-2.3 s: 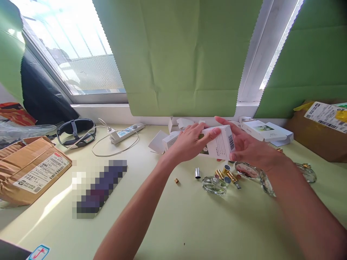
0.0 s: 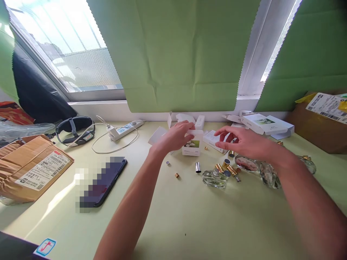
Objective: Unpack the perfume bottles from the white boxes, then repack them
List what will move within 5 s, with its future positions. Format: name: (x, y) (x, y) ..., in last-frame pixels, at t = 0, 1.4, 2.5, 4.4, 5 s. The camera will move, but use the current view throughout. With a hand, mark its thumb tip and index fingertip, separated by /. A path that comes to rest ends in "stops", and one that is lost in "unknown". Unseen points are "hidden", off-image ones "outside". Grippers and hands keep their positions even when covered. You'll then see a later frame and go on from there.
silver bottle cap: (198, 168) (207, 158) (216, 170) (217, 173) (215, 169)
left hand: (193, 136)/(194, 134) (192, 135)/(193, 132) (196, 133)/(197, 129) (225, 171)/(221, 174) (192, 134)/(193, 128)
right hand: (215, 144)/(215, 137) (208, 163)/(204, 160) (226, 182)/(215, 166) (222, 185)/(223, 172) (219, 186)/(212, 171)

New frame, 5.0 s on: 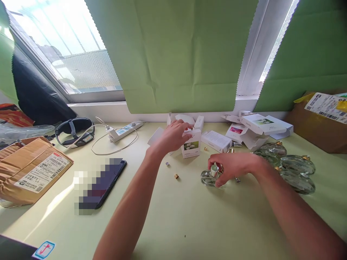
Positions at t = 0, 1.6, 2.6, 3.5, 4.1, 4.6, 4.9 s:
white box with green flower picture: (191, 144) (201, 161) (200, 156) stops
clear oval glass perfume bottle: (212, 178) (206, 136) (201, 148) (200, 150) (199, 149) (200, 151) hidden
silver bottle cap: (215, 170) (220, 125) (208, 138) (203, 142) (201, 146) (200, 151) (200, 151)
left hand: (191, 134)/(192, 129) (195, 151)/(202, 144) (195, 155)/(201, 149) (198, 154)/(193, 150) (195, 152)/(196, 150) (196, 149)/(198, 147) (200, 150)/(200, 146)
right hand: (218, 187)/(212, 172) (214, 141)/(208, 137) (208, 146)/(215, 149) (201, 146)/(199, 145) (201, 146)/(198, 147) (212, 139)/(209, 134) (212, 140)/(207, 140)

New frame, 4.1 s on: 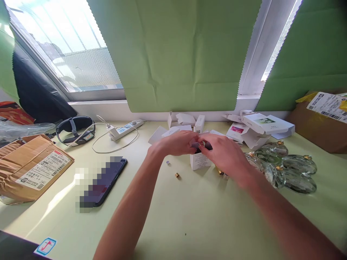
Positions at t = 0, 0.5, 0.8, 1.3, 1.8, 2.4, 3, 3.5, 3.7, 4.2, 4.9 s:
left hand: (196, 150)/(197, 149) (197, 148)/(198, 146) (201, 149)/(201, 145) (196, 143)/(200, 145) (194, 146)/(202, 140) (196, 143)/(201, 144) (197, 148)/(202, 142) (200, 149)/(202, 147) (199, 143)/(204, 137) (200, 150)/(200, 147) (200, 150)/(201, 148)
right hand: (202, 145)/(199, 146) (213, 138)/(210, 133) (213, 139)/(208, 139) (212, 149)/(209, 147) (213, 148)/(215, 156) (212, 149)/(208, 151) (209, 150)/(206, 152) (207, 149)/(212, 153) (207, 151)/(211, 154) (212, 150)/(205, 146) (208, 149)/(203, 145)

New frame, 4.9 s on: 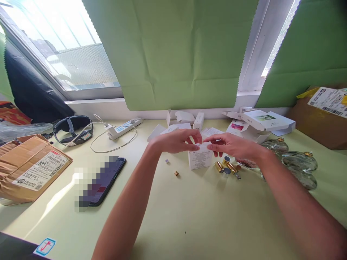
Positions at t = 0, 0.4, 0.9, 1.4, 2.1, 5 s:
white box with green flower picture: (200, 156) (200, 156) (200, 156) (200, 156) (199, 156) (187, 138)
left hand: (199, 148)/(200, 146) (199, 150)/(201, 146) (200, 152)/(204, 145) (200, 150)/(202, 145) (203, 150)/(203, 148) (187, 135)/(190, 124)
right hand: (207, 147)/(202, 143) (207, 150)/(202, 145) (206, 147)/(203, 146) (205, 148)/(202, 145) (204, 147)/(203, 145) (251, 115)/(248, 116)

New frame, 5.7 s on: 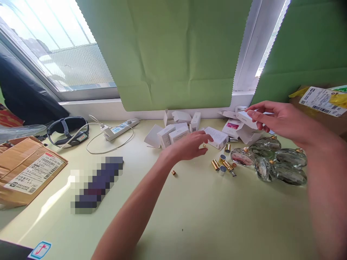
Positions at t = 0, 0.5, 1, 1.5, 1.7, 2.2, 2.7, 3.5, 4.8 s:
gold bottle cap: (215, 165) (211, 167) (202, 154) (206, 157) stops
white box with orange flower picture: (215, 137) (215, 137) (215, 137) (215, 137) (216, 137) (223, 123) (243, 119) (237, 124) (232, 131)
left hand: (207, 150)/(213, 144) (210, 170)/(214, 166) (201, 158)/(202, 155) (209, 151)/(210, 142) (215, 153)/(222, 135) (215, 138)/(231, 120) (214, 144)/(209, 111) (212, 142)/(217, 121) (220, 152)/(225, 117)
right hand: (248, 113)/(246, 114) (248, 116)/(246, 117) (265, 109)/(267, 106) (267, 106)/(267, 102) (269, 104)/(269, 100) (273, 100)/(271, 98) unknown

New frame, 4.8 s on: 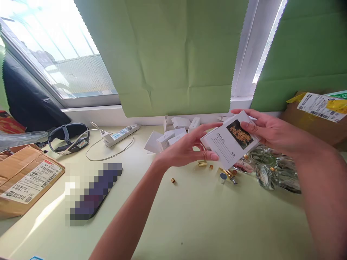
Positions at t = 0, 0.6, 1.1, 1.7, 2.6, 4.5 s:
white box with orange flower picture: (230, 140) (227, 136) (228, 137) (204, 177) (189, 183) (189, 183)
oval glass bottle with gold sprayer: (265, 177) (265, 177) (265, 177) (265, 177) (265, 177) (227, 146)
left hand: (219, 160)/(224, 124) (219, 162)/(219, 121) (212, 154)/(213, 123) (207, 160)/(212, 144) (245, 179)/(248, 159) (226, 146)/(220, 150)
right hand: (241, 122)/(232, 111) (239, 120)/(230, 110) (238, 119)/(229, 109) (240, 127)/(233, 115) (257, 118)/(250, 112) unknown

